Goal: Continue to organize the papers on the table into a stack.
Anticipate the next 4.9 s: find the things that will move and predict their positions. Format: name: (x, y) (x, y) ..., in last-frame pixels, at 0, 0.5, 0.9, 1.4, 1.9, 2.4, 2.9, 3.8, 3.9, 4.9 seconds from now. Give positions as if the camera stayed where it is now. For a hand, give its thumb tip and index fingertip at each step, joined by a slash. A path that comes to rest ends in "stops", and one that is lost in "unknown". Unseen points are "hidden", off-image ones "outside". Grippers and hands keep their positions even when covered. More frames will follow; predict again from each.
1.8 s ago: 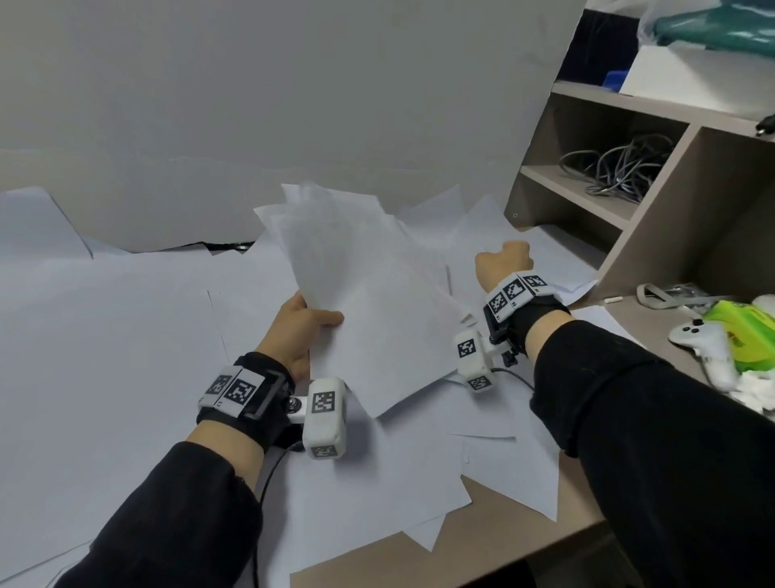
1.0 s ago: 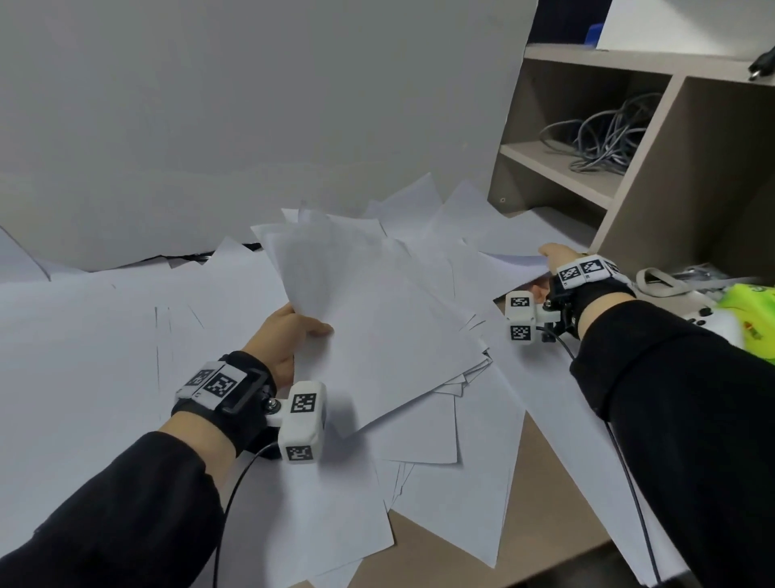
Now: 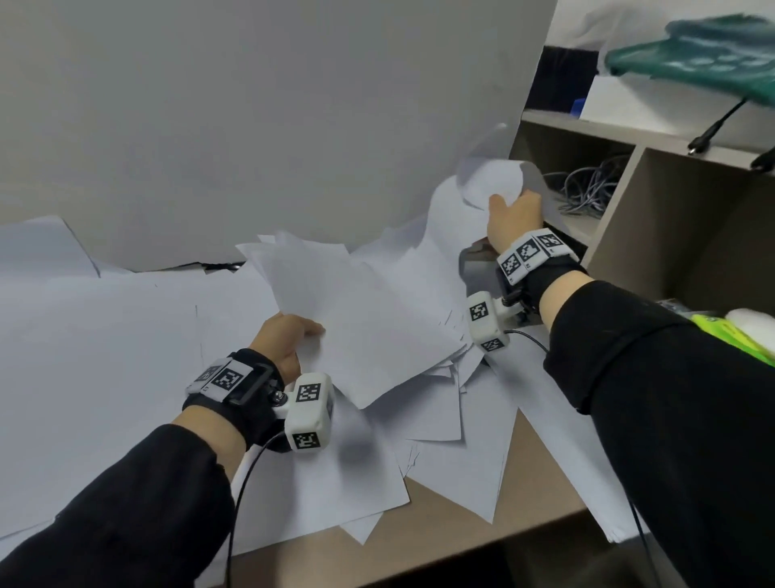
stack of white paper: (361, 315) (311, 325) (241, 342) (226, 355) (233, 357) (206, 345) (183, 325) (231, 359) (225, 357) (233, 353)
few white paper sheets: (472, 212) (393, 8) (341, 204) (312, 275) (295, 295) (279, 296) (313, 287) (328, 295) (320, 284) hidden
left hand: (321, 336)/(321, 321) (271, 348)/(275, 333) (209, 349)/(221, 326) (179, 360)/(193, 345) (212, 364)/(218, 335) (166, 357)/(178, 328) (180, 347)/(180, 327) (162, 385)/(173, 373) (153, 386)/(163, 381) (181, 385)/(181, 379)
right hand: (495, 200)/(497, 202) (410, 92)/(414, 70) (351, 270)/(355, 256) (357, 310)/(359, 298) (338, 314)/(339, 309) (339, 327)/(338, 321) (324, 315)/(324, 312) (357, 306)/(355, 300) (339, 295)/(338, 283) (309, 324)/(308, 316)

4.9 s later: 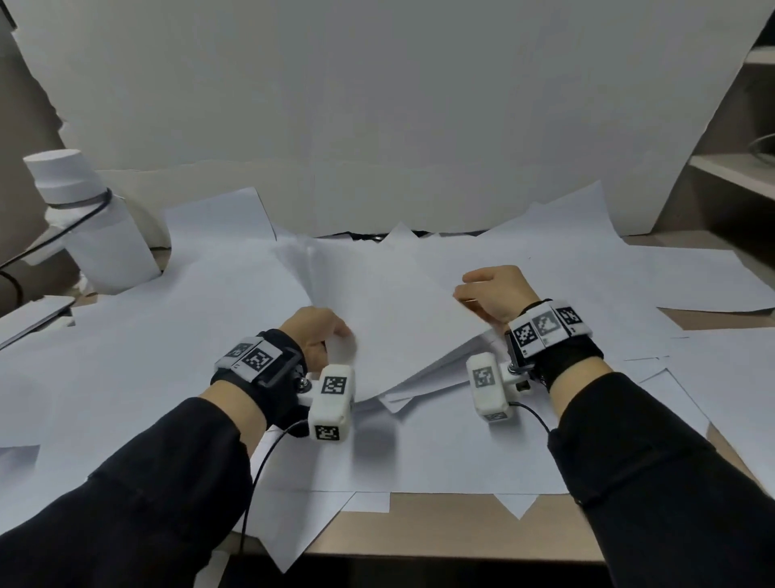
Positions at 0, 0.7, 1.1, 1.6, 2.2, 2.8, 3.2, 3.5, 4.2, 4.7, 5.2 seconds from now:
stack of white paper: (387, 315) (365, 272) (355, 274) (363, 276) (399, 290) (418, 286) (431, 293) (430, 306) (413, 298) (405, 270) (411, 273)
few white paper sheets: hidden (491, 264) (471, 263) (473, 249) (526, 141) (448, 271) (462, 275) hidden hidden hidden hidden
left hand: (345, 337)/(343, 332) (328, 308)/(328, 290) (329, 307)/(332, 287) (334, 308)/(337, 290) (367, 318)/(368, 301) (373, 297)/(381, 289) (358, 299)/(368, 300) (362, 300)/(372, 295) (378, 295)/(387, 303) (373, 303)/(378, 287) (379, 299)/(383, 283)
right hand: (458, 296)/(457, 288) (507, 269)/(527, 267) (489, 265)/(507, 258) (501, 248)/(508, 245) (614, 153)/(628, 156) (509, 286)/(505, 286) (549, 279)/(542, 279) (528, 265)/(526, 278) (460, 308)/(458, 294) (607, 289)/(623, 295) (605, 306)/(639, 306)

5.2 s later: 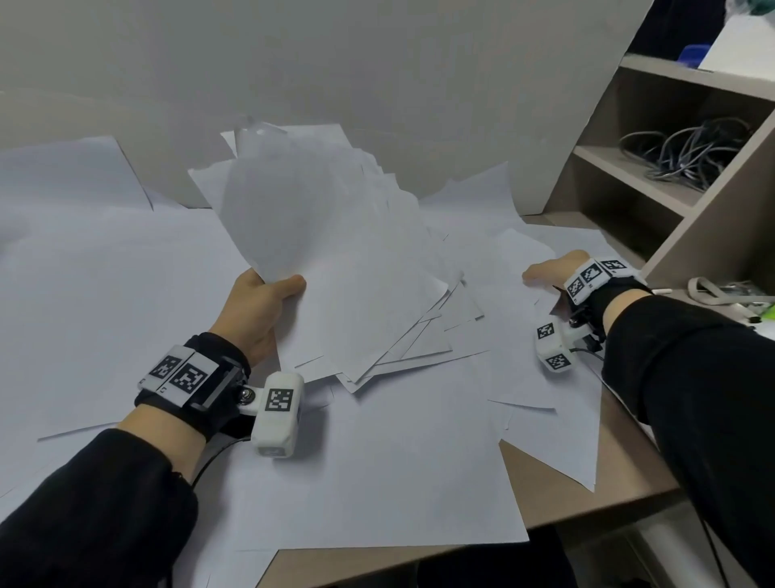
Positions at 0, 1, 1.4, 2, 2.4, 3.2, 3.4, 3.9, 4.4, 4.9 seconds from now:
stack of white paper: (339, 255) (359, 293) (374, 290) (374, 287) (387, 289) (366, 294) (369, 289) (374, 280) (375, 298) (375, 312)
few white paper sheets: (503, 279) (533, 171) outside (449, 246) hidden hidden hidden hidden hidden hidden
left hand: (303, 285)/(306, 266) (307, 308)/(311, 290) (324, 309)/(327, 290) (313, 271)/(345, 261) (324, 313)/(319, 307) (284, 306)/(290, 287) (283, 305)/(289, 286) (295, 312)/(298, 315) (311, 319)/(310, 316) (272, 323)/(284, 314)
right hand: (521, 284)/(545, 282) (618, 153)/(620, 144) (710, 17)/(722, 0) (491, 270)/(498, 265) (470, 288)/(478, 287) (477, 298)/(475, 286) (477, 285)/(474, 282) (492, 284)/(507, 282) (484, 321)/(478, 314) (503, 280)/(501, 312)

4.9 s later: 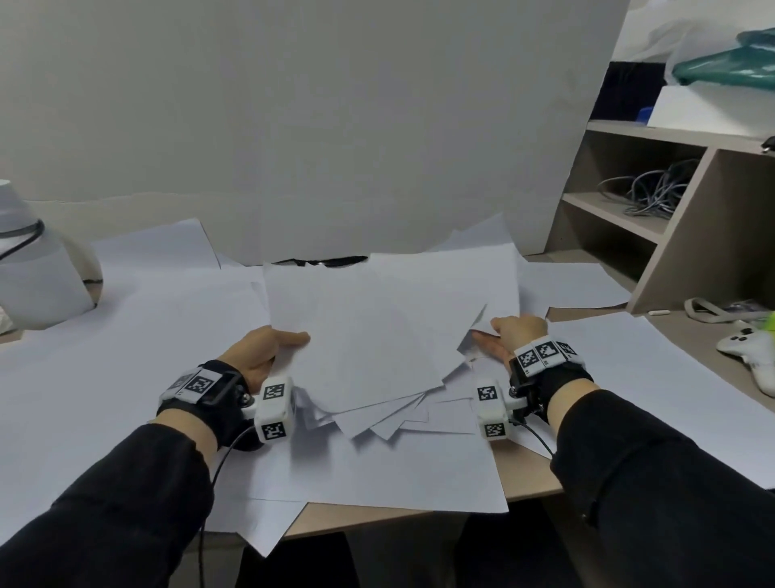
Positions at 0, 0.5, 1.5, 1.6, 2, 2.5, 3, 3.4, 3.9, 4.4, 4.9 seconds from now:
stack of white paper: (385, 333) (376, 329) (377, 329) (372, 324) (359, 329) (352, 333) (340, 329) (350, 349) (339, 293) (346, 268) (335, 169)
left hand: (305, 343)/(315, 337) (318, 344)/(321, 341) (337, 351)/(335, 341) (327, 350)/(326, 335) (309, 343)/(316, 333) (288, 345)/(297, 335) (277, 351)/(292, 330) (297, 342)/(303, 336) (279, 314)/(283, 295) (306, 291)/(303, 277) (311, 220)/(308, 211)
right hand: (490, 304)/(491, 330) (456, 335)/(450, 342) (455, 332)/(459, 338) (459, 320)/(466, 331) (447, 313)/(451, 309) (451, 288)/(452, 284) (424, 286)/(420, 287) (388, 289)/(384, 288) (422, 262)/(431, 277) (397, 248)/(406, 224) (394, 209)/(397, 204)

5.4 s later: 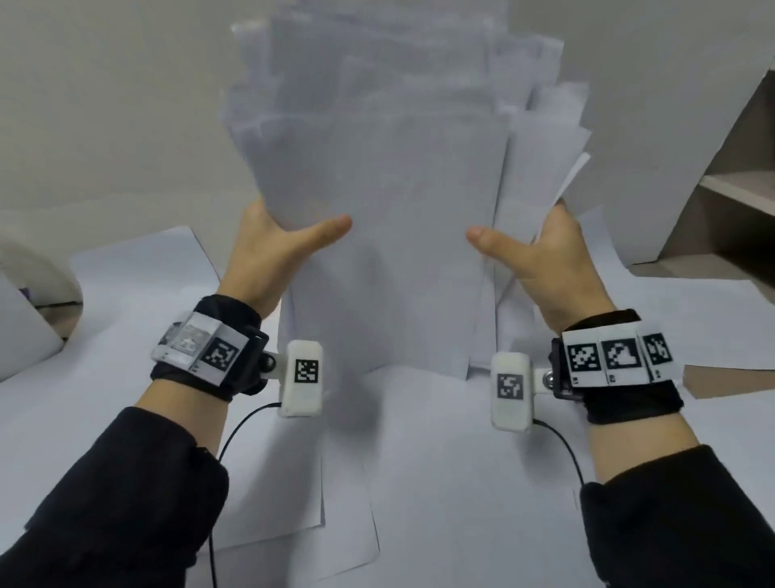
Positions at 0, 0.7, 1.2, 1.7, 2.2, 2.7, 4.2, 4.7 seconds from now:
stack of white paper: (400, 200) (401, 219) (407, 234) (323, 97) (404, 203) (406, 274) (393, 273) (394, 262)
left hand: (345, 221)/(331, 186) (344, 232)/(338, 196) (346, 222)/(340, 184) (251, 151)/(225, 127) (244, 228)/(253, 216) (297, 271)/(295, 244) (289, 216)/(266, 193) (297, 215)/(265, 170)
right hand: (472, 231)/(495, 195) (480, 231)/(497, 208) (482, 222)/(510, 176) (467, 227)/(502, 192) (499, 230)/(513, 214) (516, 275)/(505, 250) (470, 301)/(466, 282) (490, 246)/(494, 233)

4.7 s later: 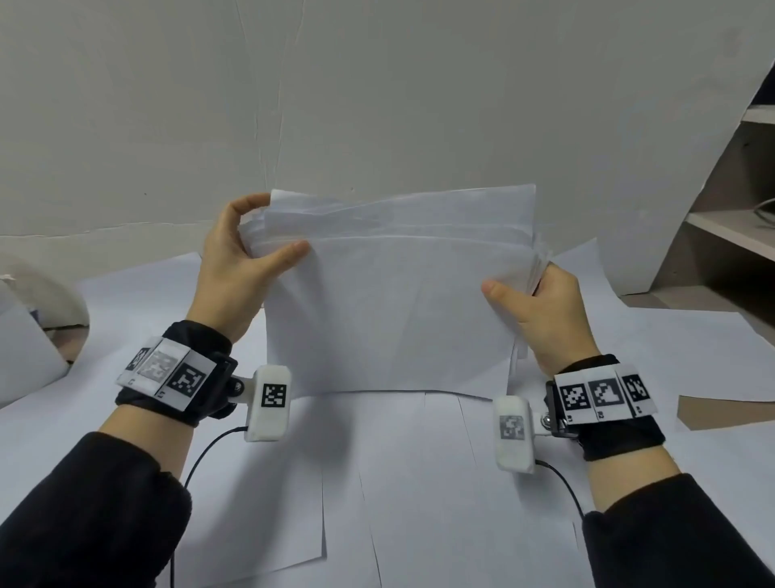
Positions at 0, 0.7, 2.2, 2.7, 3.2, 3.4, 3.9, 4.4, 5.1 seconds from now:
stack of white paper: (397, 295) (386, 294) (388, 297) (387, 298) (393, 289) (393, 298) (397, 308) (393, 289) (389, 279)
left hand: (306, 249)/(277, 208) (309, 279)/(302, 264) (316, 283)/(297, 252) (316, 291)/(298, 268) (321, 296)/(304, 273) (321, 281)/(249, 215) (312, 274)/(308, 245) (291, 231)/(304, 211) (315, 275)/(307, 257)
right hand: (488, 281)/(492, 269) (461, 302)/(478, 287) (477, 269)/(485, 210) (482, 265)/(510, 209) (480, 293)/(483, 285) (484, 296)/(495, 270) (485, 301)/(484, 300) (481, 294)/(483, 298) (481, 295)/(475, 281)

